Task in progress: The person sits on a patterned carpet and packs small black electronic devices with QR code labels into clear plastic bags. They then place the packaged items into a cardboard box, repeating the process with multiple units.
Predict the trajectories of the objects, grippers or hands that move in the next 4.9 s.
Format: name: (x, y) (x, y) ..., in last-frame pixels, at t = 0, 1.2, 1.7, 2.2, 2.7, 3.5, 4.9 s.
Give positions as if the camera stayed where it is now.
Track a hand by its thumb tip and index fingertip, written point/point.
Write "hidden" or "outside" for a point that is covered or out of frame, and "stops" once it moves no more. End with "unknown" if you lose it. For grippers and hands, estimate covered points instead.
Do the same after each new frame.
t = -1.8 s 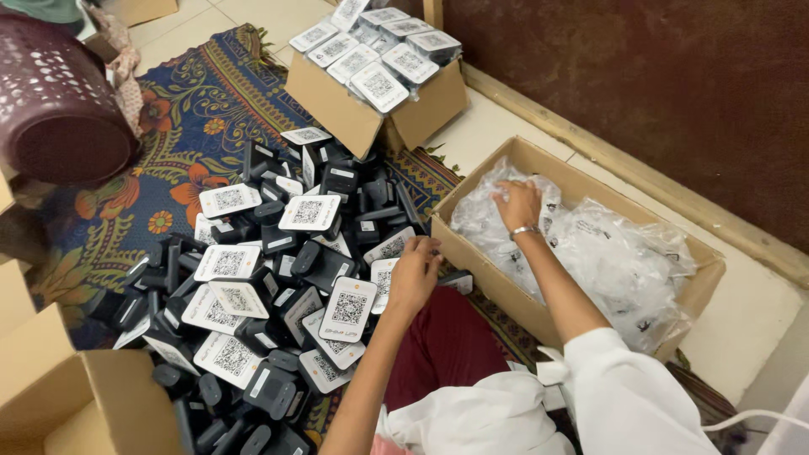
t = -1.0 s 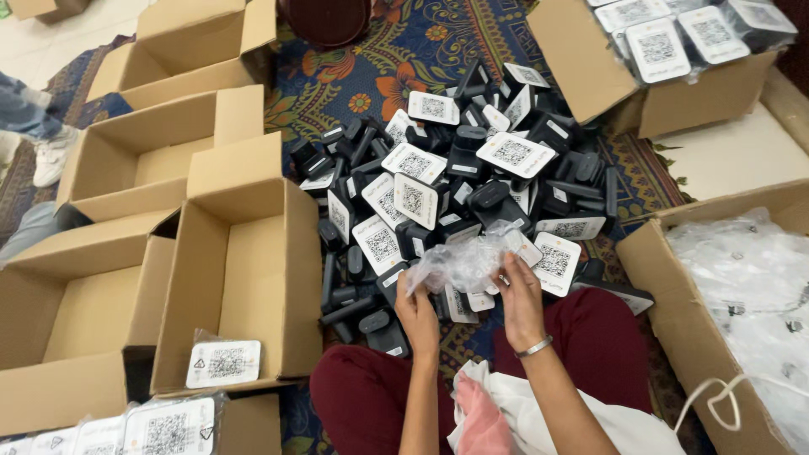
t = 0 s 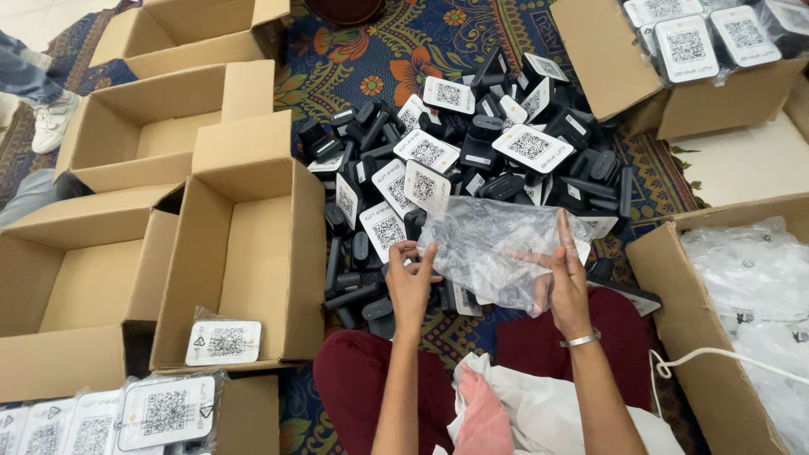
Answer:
clear plastic bag: (496, 250) (466, 247) (445, 262) (445, 264) (443, 271) (441, 264) (408, 258)
black QR code device: hidden (508, 253) (505, 253) (506, 255) (514, 259) (503, 241) (411, 269)
left hand: (429, 249)/(415, 244) (433, 268)/(448, 252) (429, 257)/(426, 250) (423, 261)/(428, 250) (425, 262)/(432, 246) (420, 245)/(435, 215) (374, 246)/(370, 218)
right hand: (565, 247)/(565, 213) (538, 240)/(540, 244) (491, 266)/(500, 267) (506, 261)/(510, 261) (524, 252)/(537, 250) (545, 233)/(521, 231) (424, 282)/(434, 269)

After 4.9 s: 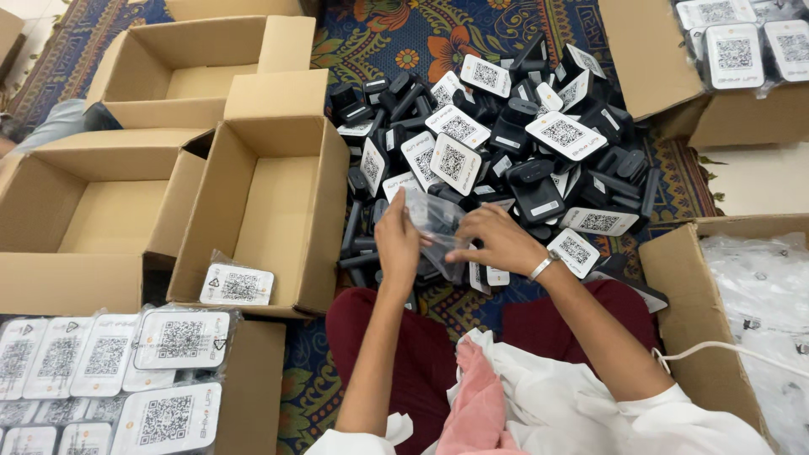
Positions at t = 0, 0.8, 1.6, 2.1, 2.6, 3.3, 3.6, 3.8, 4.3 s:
clear plastic bag: (439, 231) (453, 243) (447, 255) (429, 244) (367, 190) (247, 234) (248, 246) stops
black QR code device: (440, 243) (448, 256) (447, 263) (428, 242) (369, 191) (250, 237) (249, 247) stops
left hand: (407, 215)/(406, 187) (436, 259)/(445, 204) (442, 258)/(443, 224) (418, 226)/(403, 224) (364, 226)/(349, 210) (281, 249)/(261, 256) (277, 253)/(271, 266) (276, 253)/(275, 266) (298, 285)/(294, 246)
right hand: (453, 257)/(463, 245) (481, 212)/(478, 218) (450, 230)/(444, 223) (468, 214)/(474, 219) (399, 201)/(399, 182) (309, 263)/(309, 251) stops

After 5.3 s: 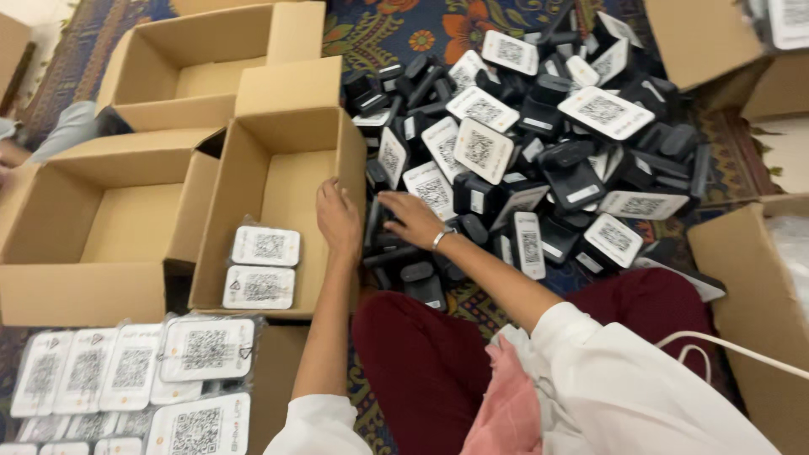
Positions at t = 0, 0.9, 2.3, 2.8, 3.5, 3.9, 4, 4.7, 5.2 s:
clear plastic bag: hidden (734, 230) (528, 193) (490, 178) (520, 218) (516, 226) (518, 229) (519, 234) (518, 202)
left hand: (345, 190)/(336, 179) (696, 185)/(695, 173) (478, 181)/(481, 180) (468, 193)/(471, 192) (444, 175)/(457, 192) (462, 171)/(462, 202) (469, 176)/(466, 200) (481, 206)/(475, 215) (430, 170)/(439, 176)
right hand: (389, 225)/(383, 197) (685, 235)/(696, 228) (620, 107)/(609, 118) (582, 209)/(541, 206) (582, 212)/(567, 187) (576, 228)/(562, 201) (574, 230)/(560, 204) (577, 223)/(548, 223) (609, 214)/(592, 178)

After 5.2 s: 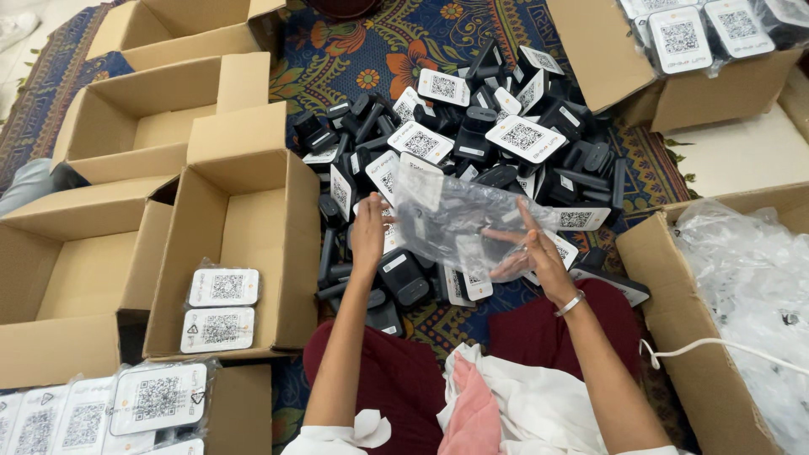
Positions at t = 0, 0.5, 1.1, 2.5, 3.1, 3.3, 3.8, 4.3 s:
clear plastic bag: (458, 222) (462, 230) (433, 218) (445, 196) (395, 223) (418, 225) (408, 238) (421, 260)
black QR code device: (474, 268) (474, 268) (474, 268) (523, 196) (461, 219) (437, 225) (408, 243) (419, 279)
left hand: (376, 197)/(386, 202) (397, 207)/(387, 209) (456, 239)/(457, 222) (414, 199)/(431, 169) (438, 223)/(457, 184) (473, 236)/(483, 192) (434, 224)/(441, 184) (390, 240)/(395, 219)
right hand: (534, 229)/(521, 197) (551, 227)/(527, 203) (517, 223)/(487, 210) (567, 188)/(534, 179) (492, 212)/(482, 217) (477, 218)/(469, 224) (434, 219)/(446, 222) (415, 258)/(416, 253)

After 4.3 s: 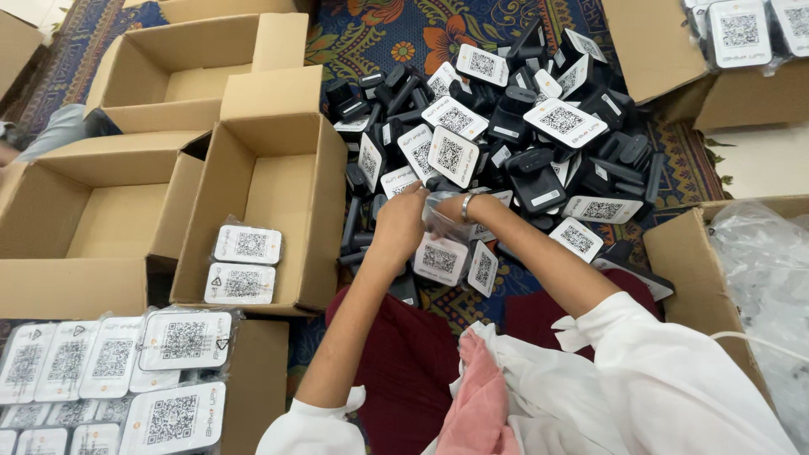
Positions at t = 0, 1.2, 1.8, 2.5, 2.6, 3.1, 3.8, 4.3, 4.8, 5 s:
clear plastic bag: (441, 240) (452, 235) (442, 238) (428, 234) (415, 210) (349, 191) (254, 204) (241, 204) (247, 207) (249, 209)
black QR code device: (440, 258) (444, 256) (438, 253) (428, 237) (417, 214) (360, 193) (259, 206) (245, 205) (249, 208) (251, 210)
left hand: (415, 217)/(422, 196) (439, 198)/(440, 191) (425, 210)/(426, 197) (424, 218)/(409, 211) (400, 202)/(394, 206) (358, 224)/(335, 201) (285, 224)/(264, 232) (276, 218)/(252, 231) (286, 222)/(287, 215) (287, 225)/(291, 208)
right hand: (434, 238)/(435, 234) (475, 206)/(473, 204) (446, 203)/(443, 197) (462, 190)/(469, 195) (460, 186)/(468, 192) (382, 200)/(381, 167) (339, 284)/(311, 240) (331, 278)/(305, 241) stops

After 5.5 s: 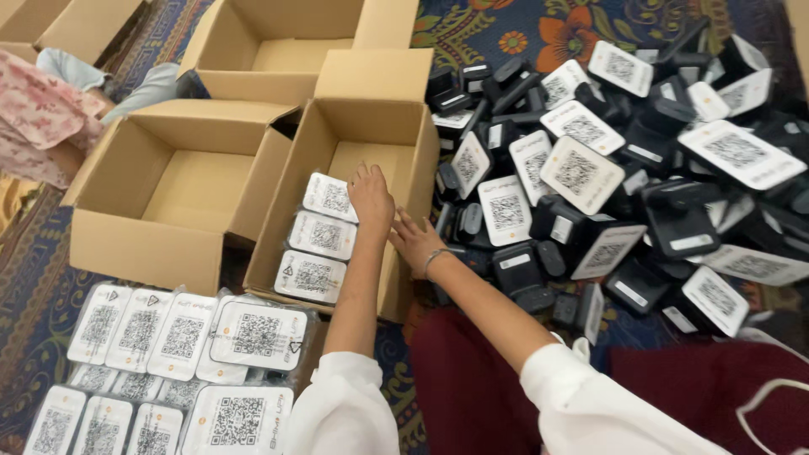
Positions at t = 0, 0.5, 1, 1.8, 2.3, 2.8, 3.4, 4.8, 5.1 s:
clear plastic bag: hidden hidden outside outside (608, 273) (587, 265) (620, 293) (628, 251) (614, 266)
left hand: (380, 191)/(377, 175) (581, 184)/(580, 167) outside (774, 225)/(758, 210) (569, 241)/(566, 225) (544, 273)/(536, 262) (543, 300)/(551, 281) (657, 307)/(629, 262) (592, 283)/(601, 269)
right hand: (414, 277)/(392, 233) (658, 184)/(699, 149) (805, 302)/outside outside (639, 269)/(622, 236) (672, 276)/(633, 265) (684, 296)/(677, 268) (725, 324)/(693, 248) (649, 281)/(620, 276)

